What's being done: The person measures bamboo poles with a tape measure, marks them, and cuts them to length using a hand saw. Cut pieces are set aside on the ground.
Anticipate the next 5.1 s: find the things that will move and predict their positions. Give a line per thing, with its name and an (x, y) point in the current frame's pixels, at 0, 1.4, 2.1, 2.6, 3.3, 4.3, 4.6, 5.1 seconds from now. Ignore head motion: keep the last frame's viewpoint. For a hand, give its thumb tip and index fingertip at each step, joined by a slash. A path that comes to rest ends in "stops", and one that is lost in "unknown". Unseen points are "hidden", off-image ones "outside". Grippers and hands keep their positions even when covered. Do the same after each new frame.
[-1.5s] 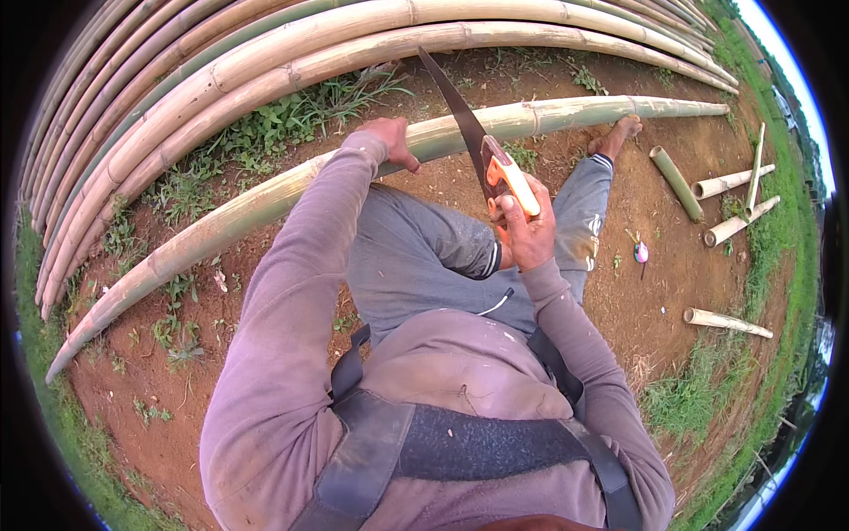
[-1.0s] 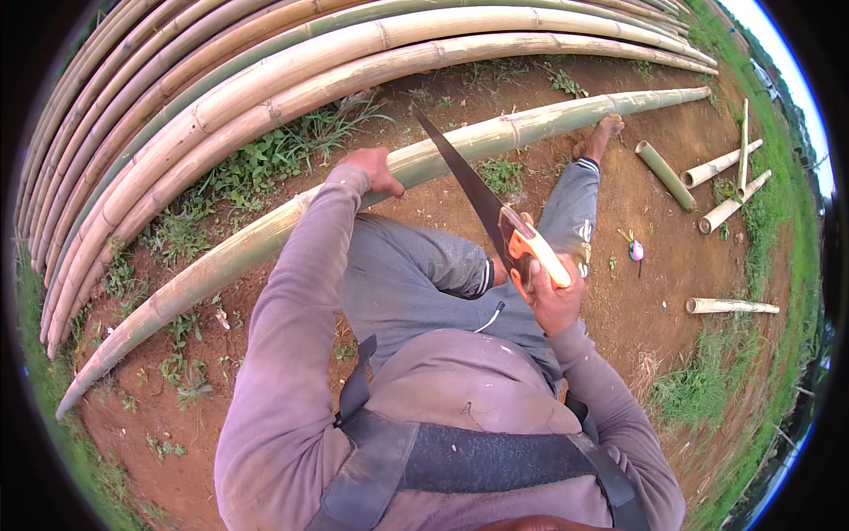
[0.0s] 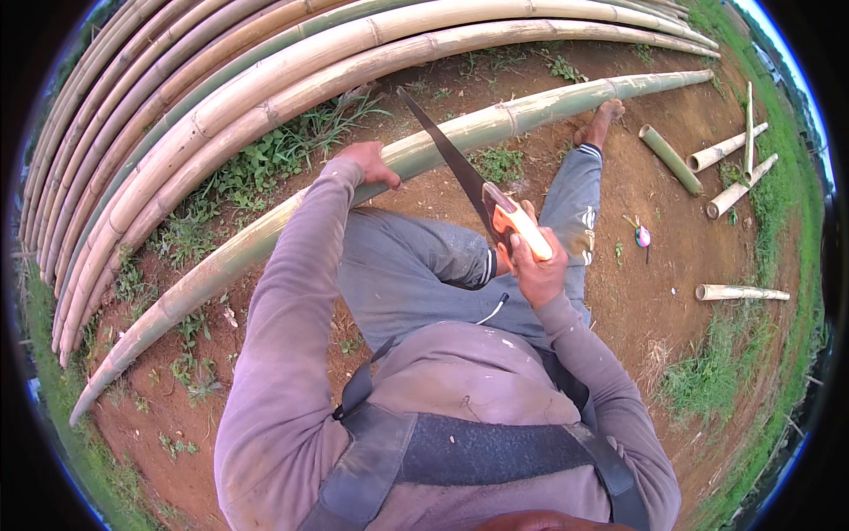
hand saw with orange handle: (482, 194) (483, 204) (520, 255) (521, 262) (456, 164) (460, 168) (518, 263) (521, 263)
green and tan bamboo pole section: (228, 259) (231, 295) (211, 313) (233, 295) (238, 285) (235, 284) (237, 292) (243, 287)
green bamboo pole section with splinter: (577, 97) (612, 102) (592, 106) (574, 108) (587, 109) (590, 108) (563, 109) (567, 108)
left hand: (394, 191)/(380, 163) (407, 209)/(386, 176) (411, 208)/(393, 180) (412, 207)/(393, 175) (415, 203)/(395, 173) (416, 205)/(396, 173) (404, 209)/(386, 179) (406, 208)/(389, 181)
right hand: (514, 237)/(518, 238) (514, 254)/(520, 249) (556, 281)/(554, 281) (573, 330)/(574, 322) (488, 192)/(495, 191) (491, 202)/(499, 199) (564, 316)/(566, 310) (565, 319)/(568, 314)

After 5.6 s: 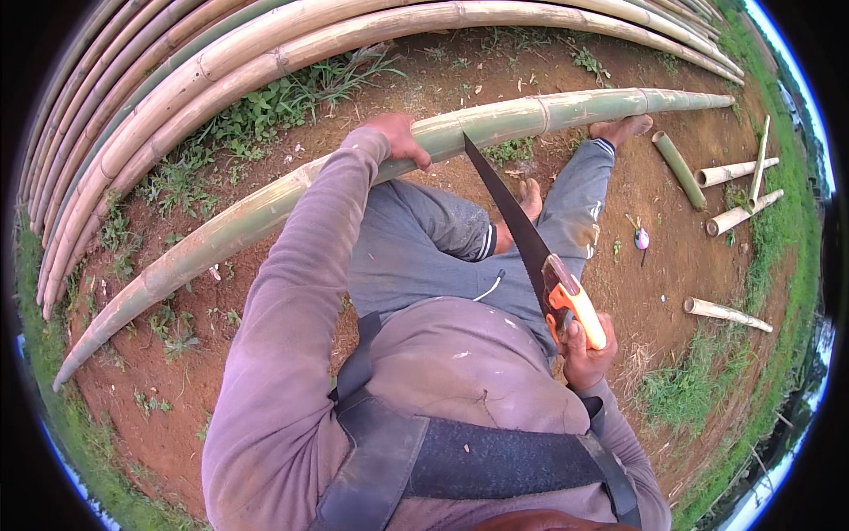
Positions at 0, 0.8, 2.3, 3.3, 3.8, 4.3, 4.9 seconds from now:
hand saw with orange handle: (533, 252) (483, 144) (489, 133) (484, 129) (496, 148) (492, 146) (521, 204)
green and tan bamboo pole section: (235, 226) (230, 223) (210, 244) (220, 236) (199, 252) (191, 255) (185, 252)
green bamboo pole section with splinter: (606, 104) (623, 108) (640, 118) (649, 117) (598, 112) stops
left hand: (423, 167)/(409, 138) (429, 166)/(418, 133) (421, 157)/(412, 126) (406, 152)/(402, 124) (414, 154)/(405, 120) (410, 156)/(403, 121) (404, 134)/(393, 98)
right hand: (568, 317)/(572, 309) (510, 188)/(517, 188) (490, 176)/(504, 175) (479, 167)/(494, 165) (500, 207)/(512, 202) (491, 199)/(504, 195) (526, 257)/(533, 251)

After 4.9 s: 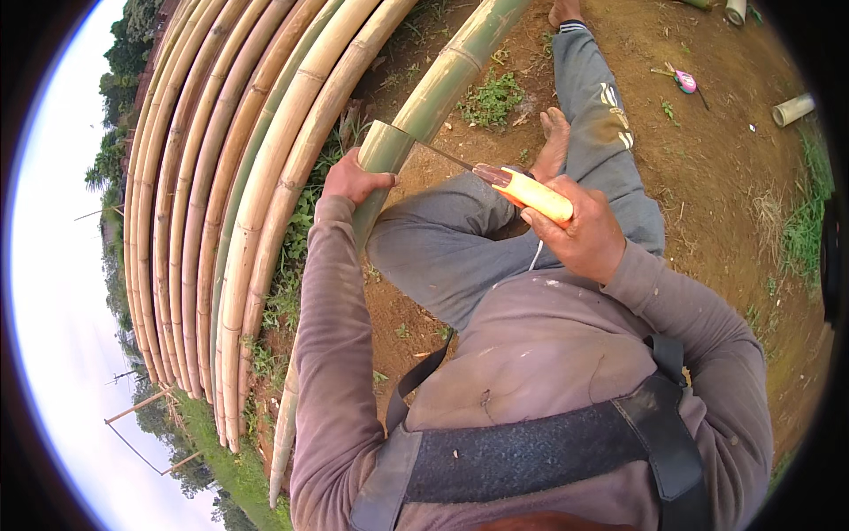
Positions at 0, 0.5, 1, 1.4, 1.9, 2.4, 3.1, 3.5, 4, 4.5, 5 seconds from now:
hand saw with orange handle: (478, 171) (614, 102) (697, 186) stops
green and tan bamboo pole section: (299, 356) (297, 307) (305, 299) (367, 348) (389, 237) (452, 141) (528, 158) (556, 136) (580, 116) (556, 65) (572, 62)
green bamboo pole section with splinter: (494, 21) outside stops
left hand: (390, 178)/(368, 157) (376, 179)/(342, 156) (356, 210)/(311, 193) (314, 383)/(315, 414) (334, 309)/(353, 282) (376, 347)/(343, 316) (461, 276)/(424, 214) (422, 353)/(385, 328) (384, 325)/(356, 324) (296, 342)/(308, 338) (328, 323)/(342, 300)
right hand: (518, 211)/(530, 198) (630, 175)/(648, 155) (673, 193)/(686, 185) (434, 194)/(439, 175) (484, 142)/(482, 137) (501, 92)/(495, 110) (575, 70)/(564, 85) (578, 104)/(565, 112) (590, 97)/(549, 116) (641, 8)/(619, 17) (531, 82)/(534, 93)

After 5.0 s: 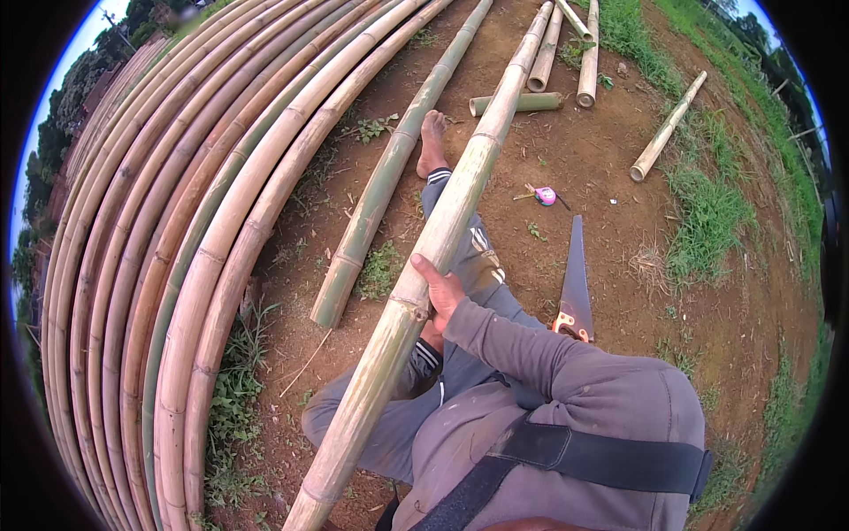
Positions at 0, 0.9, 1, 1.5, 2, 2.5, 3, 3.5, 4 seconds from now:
green and tan bamboo pole section: (444, 232) (419, 170) (448, 161) (470, 127) (507, 108) (519, 115) (524, 124) (523, 108) (519, 70)
left hand: (288, 502)/(289, 479) (272, 473)/(265, 463) (291, 450)/(284, 439) (332, 364)/(338, 360) (442, 265)/(450, 259) (458, 256)/(460, 254) (337, 315)/(319, 307) (345, 316)/(328, 305) (349, 345)/(314, 322)
right hand: (412, 261)/(414, 264) (418, 244)/(409, 243) (383, 290)/(375, 289) (411, 222)/(416, 234) (465, 220)/(484, 213) (485, 212)/(515, 201) (490, 224)/(531, 206) (469, 236)/(500, 206) (482, 160)/(500, 141)

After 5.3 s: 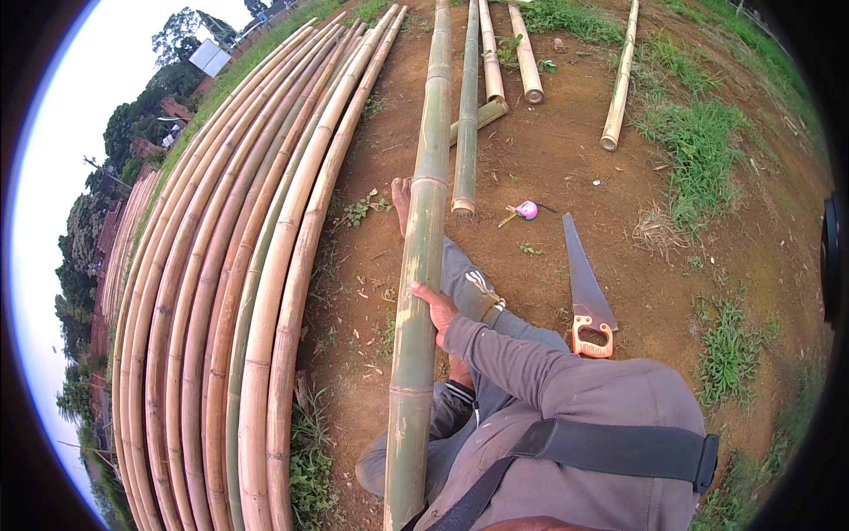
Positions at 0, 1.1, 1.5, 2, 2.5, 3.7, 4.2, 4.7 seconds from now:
green bamboo pole section with splinter: (430, 186) (657, 112) stops
long tan bamboo pole: (292, 305) (292, 305) (292, 305) (287, 399) (302, 420) (319, 341) (347, 348) (344, 366)
left hand: (323, 509)/(326, 510) (459, 366)/(445, 349) (392, 442)/(380, 438) (278, 437)/(299, 437) (276, 452)/(289, 443) (283, 506)/(292, 498) (312, 521)/(324, 513) outside
right hand: (412, 284)/(408, 290) (598, 334)/(605, 322) (542, 306)/(548, 299) (578, 295)/(582, 296) (503, 263)/(512, 253) (300, 303)/(314, 309) (327, 274)/(329, 280) (323, 356)/(321, 367)

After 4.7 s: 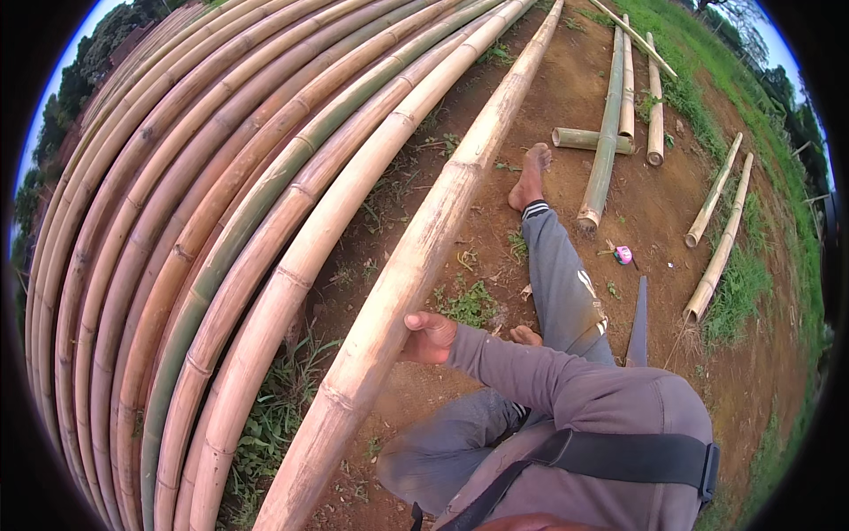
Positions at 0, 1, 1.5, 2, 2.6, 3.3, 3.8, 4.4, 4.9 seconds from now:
long tan bamboo pole: (385, 319) (393, 293) (387, 335) (390, 354) (428, 300) (373, 328) (335, 268) (390, 268) (365, 247)
left hand: (257, 515)/(259, 517) (381, 407)/(339, 365) (371, 440)/(335, 396) (356, 399)/(310, 354) (407, 380)/(376, 345) (250, 528)/(209, 523) (311, 362)/(269, 330) (339, 386)/(295, 348) (318, 366)/(270, 331)
right hand: (409, 313)/(373, 316) (463, 175)/(462, 190) (459, 208)/(451, 219) (362, 401)/(363, 393) (486, 188)/(483, 202) (436, 331)/(416, 347) (530, 287)/(535, 277) (610, 268)/(624, 252) (608, 263)/(616, 252)

